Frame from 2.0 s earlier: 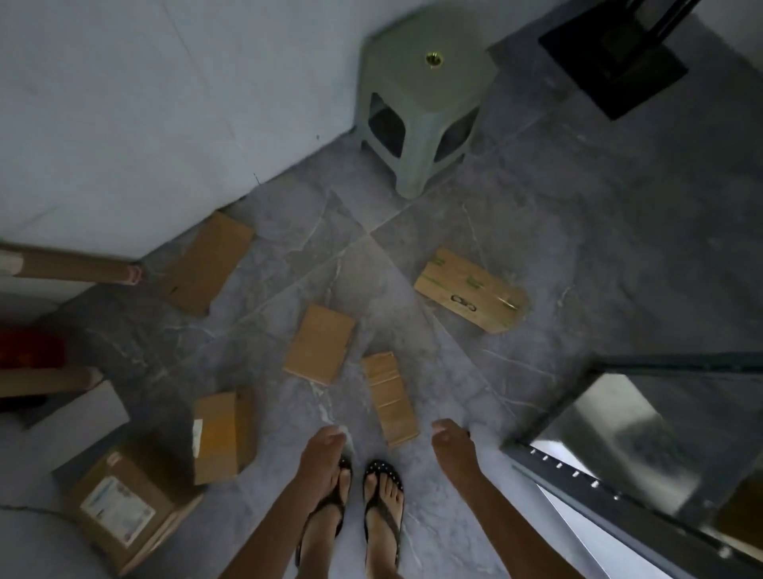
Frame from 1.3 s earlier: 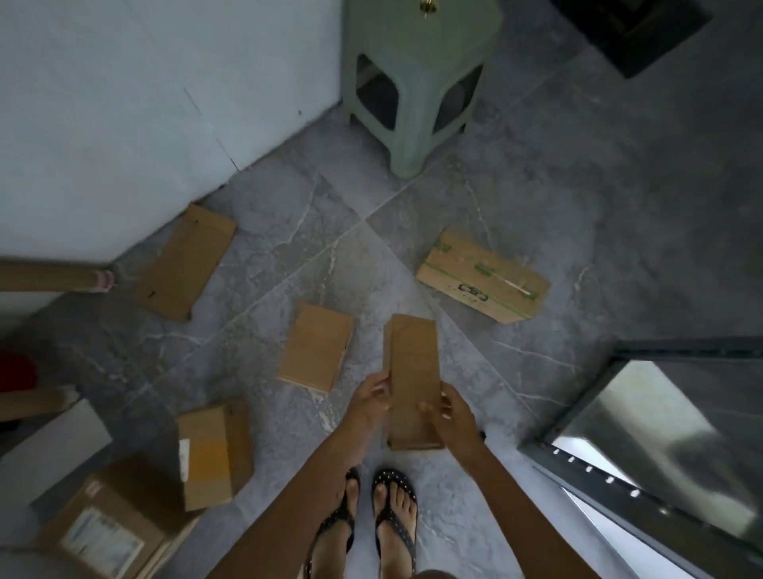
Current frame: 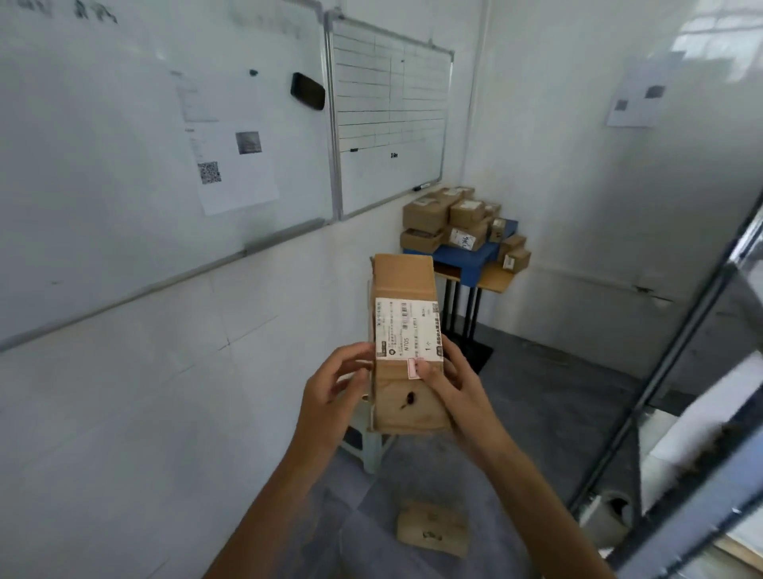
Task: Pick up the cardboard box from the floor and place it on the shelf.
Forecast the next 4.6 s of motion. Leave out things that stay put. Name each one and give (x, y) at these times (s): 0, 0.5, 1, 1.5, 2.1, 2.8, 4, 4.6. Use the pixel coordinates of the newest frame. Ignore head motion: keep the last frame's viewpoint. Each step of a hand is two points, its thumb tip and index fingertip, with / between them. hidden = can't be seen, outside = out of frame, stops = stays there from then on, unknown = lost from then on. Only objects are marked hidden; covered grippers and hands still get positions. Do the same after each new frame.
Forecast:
long narrow cardboard box: (407, 344) (487, 398) outside hidden hidden outside outside outside
left hand: (372, 362)/(374, 344) (463, 442)/(438, 363) outside unknown
right hand: (416, 366)/(426, 330) (535, 434)/(525, 387) outside unknown

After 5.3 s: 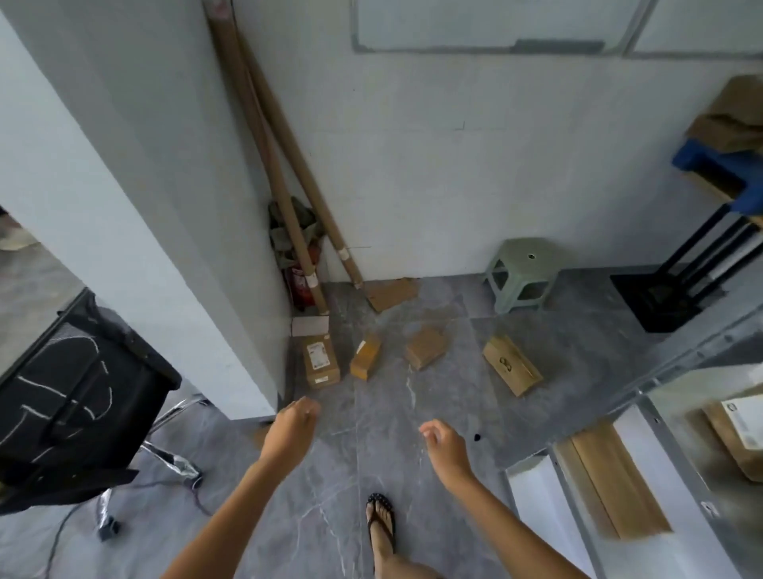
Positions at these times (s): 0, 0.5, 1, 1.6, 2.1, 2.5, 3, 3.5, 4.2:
cardboard box with orange tape: (366, 356) (366, 356) (366, 356) (368, 356) (370, 328) (392, 220) (452, 57) (495, 13) (640, 90)
left hand: (308, 413)/(316, 418) (313, 324)/(321, 326) (313, 281)/(316, 287) (339, 343)/(343, 343) (341, 319)/(345, 319) (368, 208)/(373, 220) (412, 41)/(422, 58) outside/(459, 3) (605, 27)/(634, 26)
right hand: (430, 434)/(421, 434) (410, 353)/(405, 354) (385, 313)/(383, 323) (360, 350)/(372, 355) (370, 322)/(374, 330) (396, 218)/(392, 223) (458, 70)/(449, 67) (526, 33)/(509, 28) (666, 99)/(710, 114)

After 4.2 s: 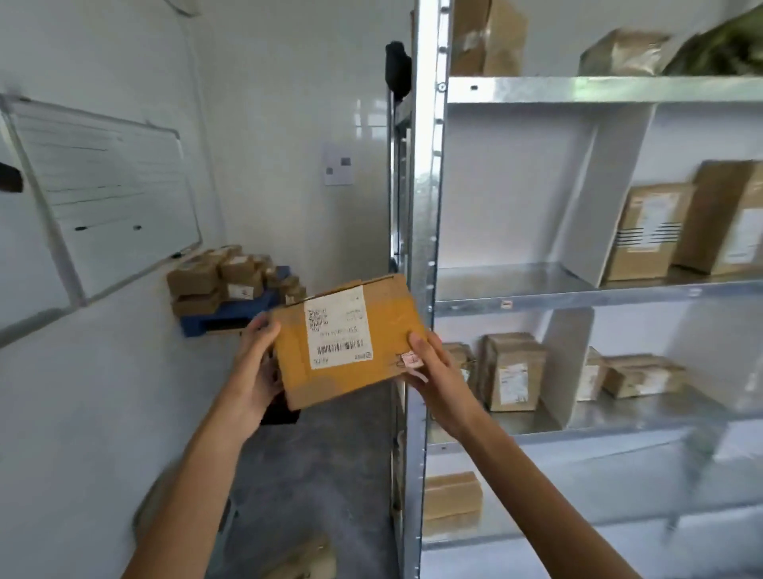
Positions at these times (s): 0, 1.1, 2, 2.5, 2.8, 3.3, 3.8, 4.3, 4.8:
cardboard box with orange tape: (347, 339) outside outside outside outside outside outside outside outside
left hand: (285, 325)/(277, 310) outside outside outside outside outside outside outside outside
right hand: (408, 338)/(400, 326) outside outside outside outside outside outside outside outside

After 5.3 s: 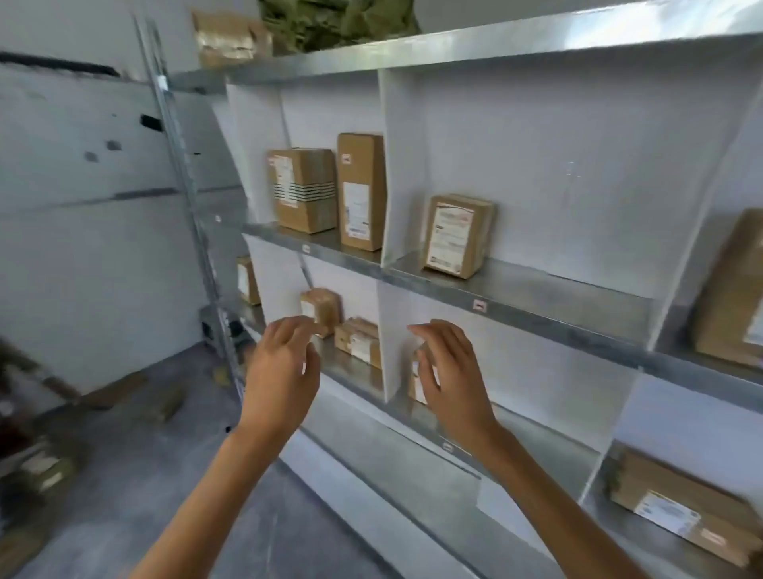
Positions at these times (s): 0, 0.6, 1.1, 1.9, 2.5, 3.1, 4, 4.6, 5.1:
small brown box with blue-and-white label: hidden (160, 405) (160, 405) (160, 405) (160, 405) (160, 405) (160, 405) (162, 352) (169, 230)
left hand: (302, 352)/(321, 333) outside outside (17, 335)/(30, 330) (55, 299)/(65, 295) (82, 301)/(87, 302) (137, 398)/(135, 398) (152, 346)/(147, 347) (150, 226)/(150, 224)
right hand: (425, 349)/(414, 332) (152, 398)/(137, 399) (153, 356)/(143, 357) (119, 321)/(112, 323) (131, 309)/(127, 313) (139, 307)/(133, 306) (165, 391)/(172, 395) (166, 343)/(174, 346) (171, 223)/(178, 223)

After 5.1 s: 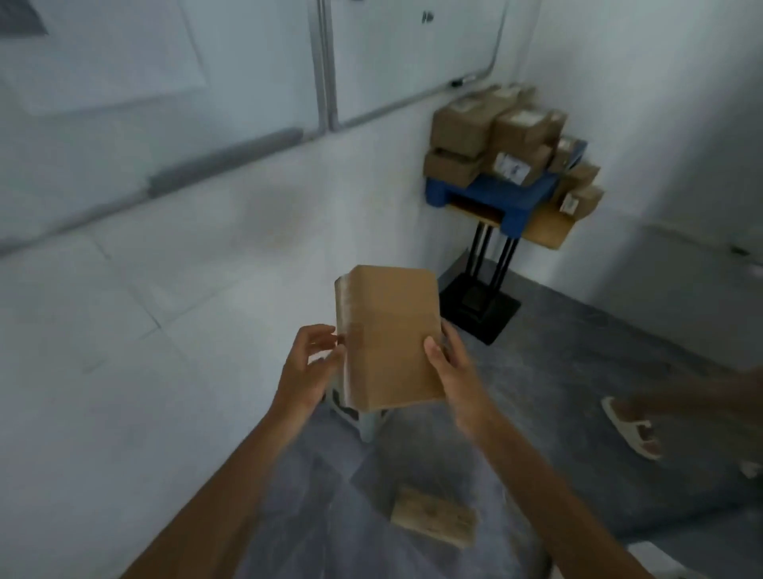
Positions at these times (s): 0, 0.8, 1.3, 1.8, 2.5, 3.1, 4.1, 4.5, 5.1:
small brown box with blue-and-white label: (390, 337) (619, 378) hidden hidden hidden hidden hidden hidden hidden
left hand: (342, 342)/(334, 328) (483, 450)/(480, 254) unknown
right hand: (425, 334)/(428, 315) outside/(720, 362) unknown

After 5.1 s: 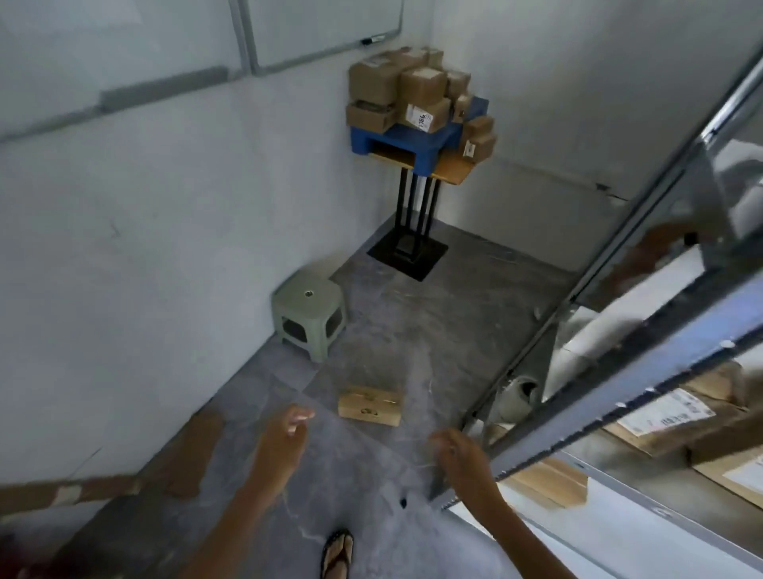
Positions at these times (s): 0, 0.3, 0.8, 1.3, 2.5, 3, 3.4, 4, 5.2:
cardboard box with green print and cat logo: (371, 406) (371, 406) (371, 406) (371, 406) (396, 266) (424, 144) (440, 118) (462, 131) (512, 282)
left hand: (315, 415)/(314, 422) (292, 375)/(296, 375) (322, 322)/(311, 348) (323, 374)/(323, 375) (370, 247)/(370, 255) (371, 135)/(367, 143) (412, 85)/(415, 92) (425, 107)/(433, 101) (448, 254)/(475, 249)
right hand: (440, 447)/(427, 444) (423, 406)/(415, 406) (425, 380)/(419, 381) (407, 385)/(407, 386) (442, 236)/(440, 242) (421, 125)/(453, 121) (434, 98)/(467, 81) (452, 107)/(493, 89) (488, 310)/(577, 289)

